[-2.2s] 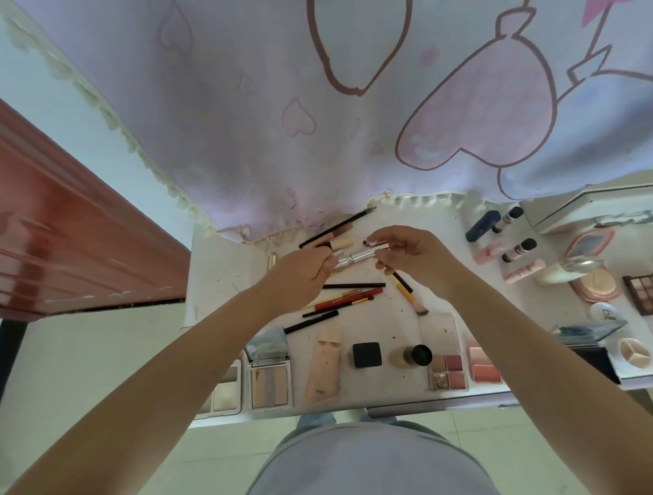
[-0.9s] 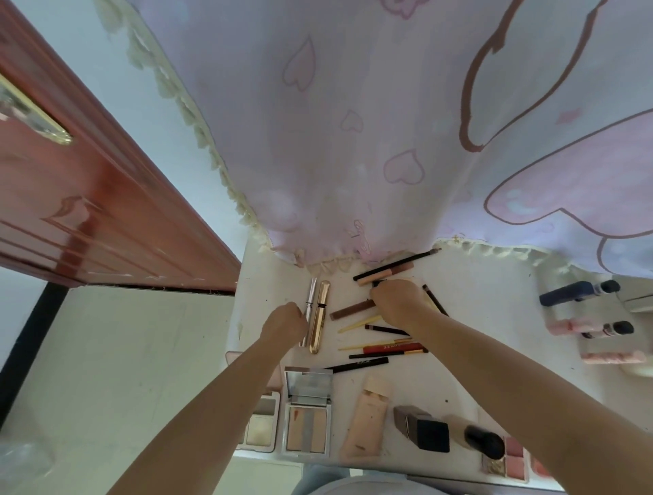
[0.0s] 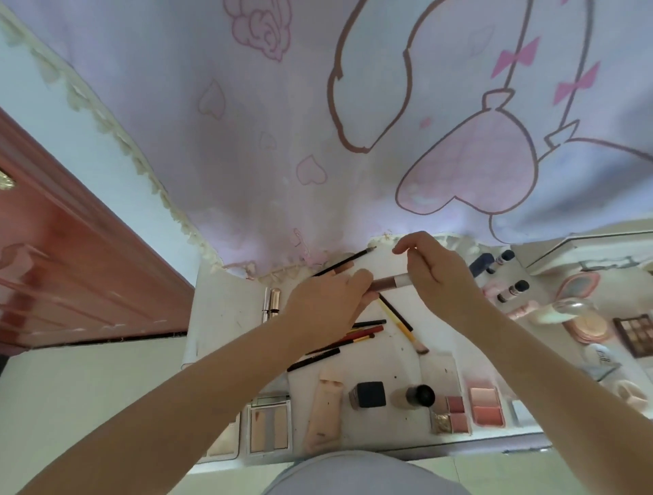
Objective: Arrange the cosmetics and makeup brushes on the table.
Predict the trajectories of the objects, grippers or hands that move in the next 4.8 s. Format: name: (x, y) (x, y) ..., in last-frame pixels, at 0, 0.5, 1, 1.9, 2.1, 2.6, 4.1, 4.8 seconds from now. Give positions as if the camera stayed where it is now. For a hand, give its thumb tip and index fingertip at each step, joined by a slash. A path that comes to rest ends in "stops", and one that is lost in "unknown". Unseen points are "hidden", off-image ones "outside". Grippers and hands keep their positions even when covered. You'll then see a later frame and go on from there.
brown lip gloss with white cap: (388, 283) (405, 274) (391, 271) (376, 270) (381, 272) (373, 260) (258, 331) (255, 320)
red eyeliner pen: (357, 334) (357, 334) (357, 334) (357, 334) (357, 334) (357, 334) (348, 338) (391, 305)
left hand: (376, 282)/(360, 283) (381, 273)/(372, 267) (366, 272)/(358, 266) (359, 265)/(345, 266) (355, 272)/(347, 268) (354, 253)/(341, 259) (253, 318)/(247, 328) (381, 296)/(365, 291)
right hand: (406, 244)/(390, 250) (415, 280)/(430, 270) (410, 257)/(406, 279) (395, 266)/(391, 263) (398, 251)/(401, 280) (397, 254)/(389, 254) (366, 328)/(367, 327) (404, 297)/(395, 296)

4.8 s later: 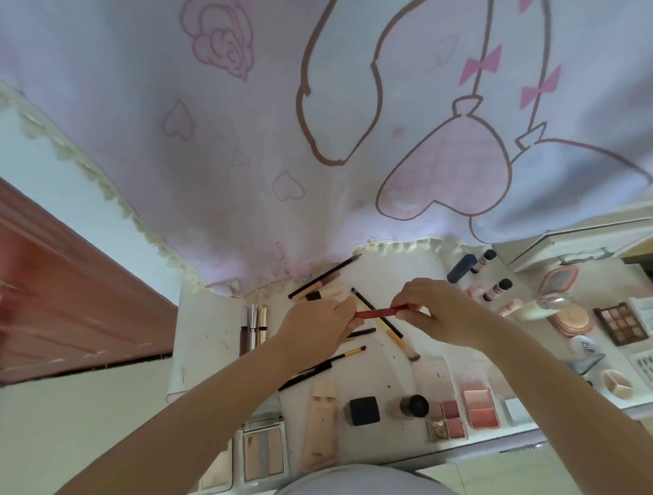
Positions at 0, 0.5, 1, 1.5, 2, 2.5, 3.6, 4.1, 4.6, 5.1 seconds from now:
brown lip gloss with white cap: (244, 339) (244, 339) (244, 339) (244, 339) (244, 339) (244, 339) (244, 339) (244, 339) (207, 342) (240, 343)
red eyeliner pen: (377, 312) (403, 316) (295, 291) (336, 306) (317, 317) (272, 317) (261, 325) (239, 322) stops
slim black makeup pencil: (359, 333) (359, 333) (359, 333) (359, 333) (359, 333) (359, 333) (349, 318) (335, 303) (317, 308) (313, 314)
left hand: (367, 304)/(352, 299) (387, 312)/(370, 303) (294, 285)/(280, 295) (322, 294)/(311, 306) (310, 308)/(301, 319) (278, 323)/(280, 333) (275, 331)/(263, 330) (318, 312)/(320, 291) (203, 346)/(200, 342) (233, 341)/(237, 348)
right hand: (390, 303)/(381, 303) (413, 313)/(404, 311) (464, 290)/(456, 294) (377, 285)/(367, 281) (346, 296)/(336, 291) (321, 292)/(311, 279) (375, 313)/(371, 313) (354, 288)/(348, 291) (345, 291)/(340, 296) (340, 298)/(335, 302)

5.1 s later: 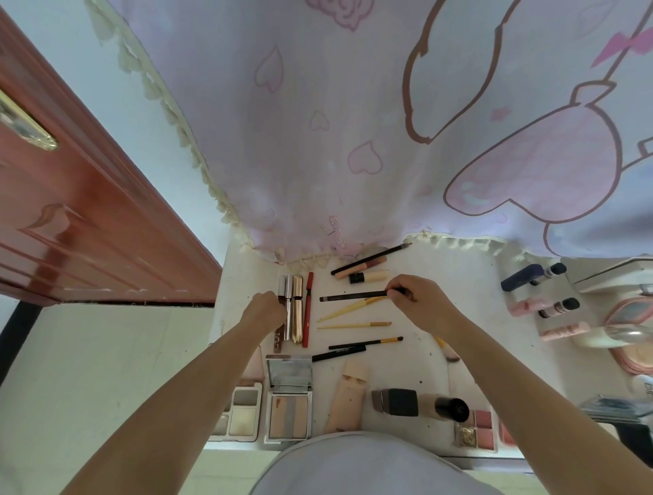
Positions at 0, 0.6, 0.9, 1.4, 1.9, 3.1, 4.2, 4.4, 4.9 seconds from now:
slim black makeup pencil: (358, 296) (371, 293) (301, 272) (369, 295) (365, 303) (268, 308) (282, 310) stops
black makeup pen with white lettering: (339, 353) (339, 353) (339, 353) (339, 353) (339, 353) (332, 347) (379, 309) (385, 302) (368, 318)
left hand: (272, 307)/(276, 315) (358, 292)/(353, 288) (297, 266)/(290, 279) (349, 292)/(341, 302) (353, 300)/(350, 301) (264, 303)/(261, 316) (372, 308)/(362, 310) (375, 304)/(371, 307) (357, 317)/(359, 313)
right hand: (389, 285)/(382, 288) (383, 282)/(376, 287) (474, 243)/(475, 247) (410, 273)/(401, 275) (381, 287)/(372, 286) (359, 340)/(359, 339) (387, 292)/(400, 313) (403, 285)/(420, 309) (388, 309)/(388, 326)

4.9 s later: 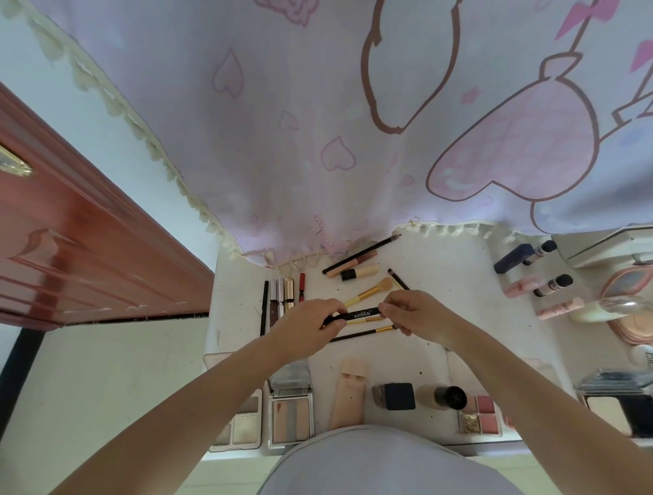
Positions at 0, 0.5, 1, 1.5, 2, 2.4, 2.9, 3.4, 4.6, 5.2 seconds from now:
black makeup pen with white lettering: (354, 315) (311, 307) (303, 313) (302, 319) (303, 296) stops
bunch of thin yellow and black makeup brushes: (362, 324) (362, 324) (356, 314) (366, 315) (367, 309) (373, 307) (352, 311) (322, 309) (316, 321) (316, 321)
yellow makeup brush with fluffy brown head: (420, 318) (420, 318) (420, 318) (414, 305) (409, 293) (419, 302) (422, 296) (380, 285) (311, 290) hidden
beige concealer tube with black cap: (359, 272) (359, 272) (359, 272) (359, 272) (359, 272) (359, 272) (359, 272) (359, 272) (374, 275) (389, 265)
left hand: (347, 315)/(350, 310) (296, 298)/(304, 296) (288, 288)/(311, 292) (303, 302)/(318, 304) (351, 321)/(343, 309) (362, 324)/(363, 311) (333, 327)/(335, 319) (316, 327)/(312, 311) (329, 299)/(324, 296) (368, 254)/(384, 267)
right hand: (377, 304)/(379, 321) (349, 316)/(343, 309) (366, 319)/(352, 315) (421, 346)/(404, 327) (416, 311)/(414, 301) (423, 319)/(422, 313) (424, 324)/(431, 323) (391, 299)/(375, 298) (376, 286)/(369, 265) (409, 241)/(404, 273)

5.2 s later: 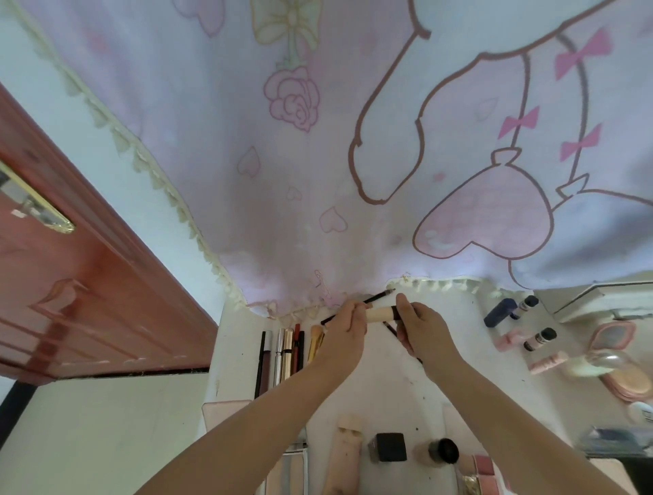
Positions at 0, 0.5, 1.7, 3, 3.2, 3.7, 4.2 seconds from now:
beige concealer tube with black cap: (381, 314) (427, 277) (485, 277) (476, 279) (475, 281) (475, 334) (526, 375)
left hand: (362, 304)/(376, 316) (413, 256)/(414, 284) (441, 300)/(438, 285) (444, 295)/(440, 277) (439, 297)/(437, 279) (458, 338)/(441, 337) (415, 372)/(407, 356)
right hand: (398, 293)/(394, 322) (439, 262)/(469, 291) (503, 280)/(506, 270) (497, 275)/(493, 270) (495, 284)/(491, 270) (476, 335)/(472, 336) (538, 374)/(529, 368)

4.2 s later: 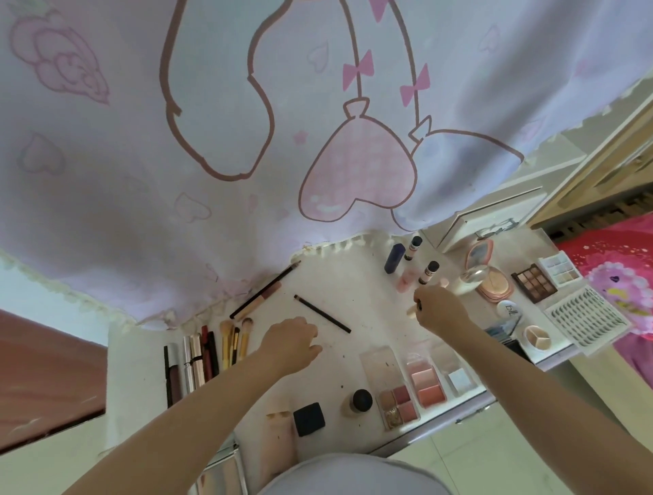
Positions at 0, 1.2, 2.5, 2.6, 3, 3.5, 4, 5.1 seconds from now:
slim black makeup pencil: (322, 313) (313, 306) (273, 282) (280, 280) (280, 290) (254, 341) (247, 352) (232, 400)
peach cosmetic tube with brown cap: (258, 302) (258, 302) (258, 302) (258, 302) (258, 302) (258, 302) (265, 307) (292, 306)
left hand: (323, 338)/(317, 325) (282, 353)/(278, 347) (274, 285)/(263, 302) (277, 287)/(265, 303) (272, 298)/(272, 304) (256, 343)/(253, 351) (249, 350)/(241, 359) (296, 300)/(290, 309)
right hand: (425, 304)/(419, 301) (337, 316)/(342, 310) (320, 260)/(312, 262) (312, 264)/(306, 265) (298, 283)/(284, 278) (292, 292)/(279, 283) (281, 299)/(278, 298) (296, 278)/(315, 295)

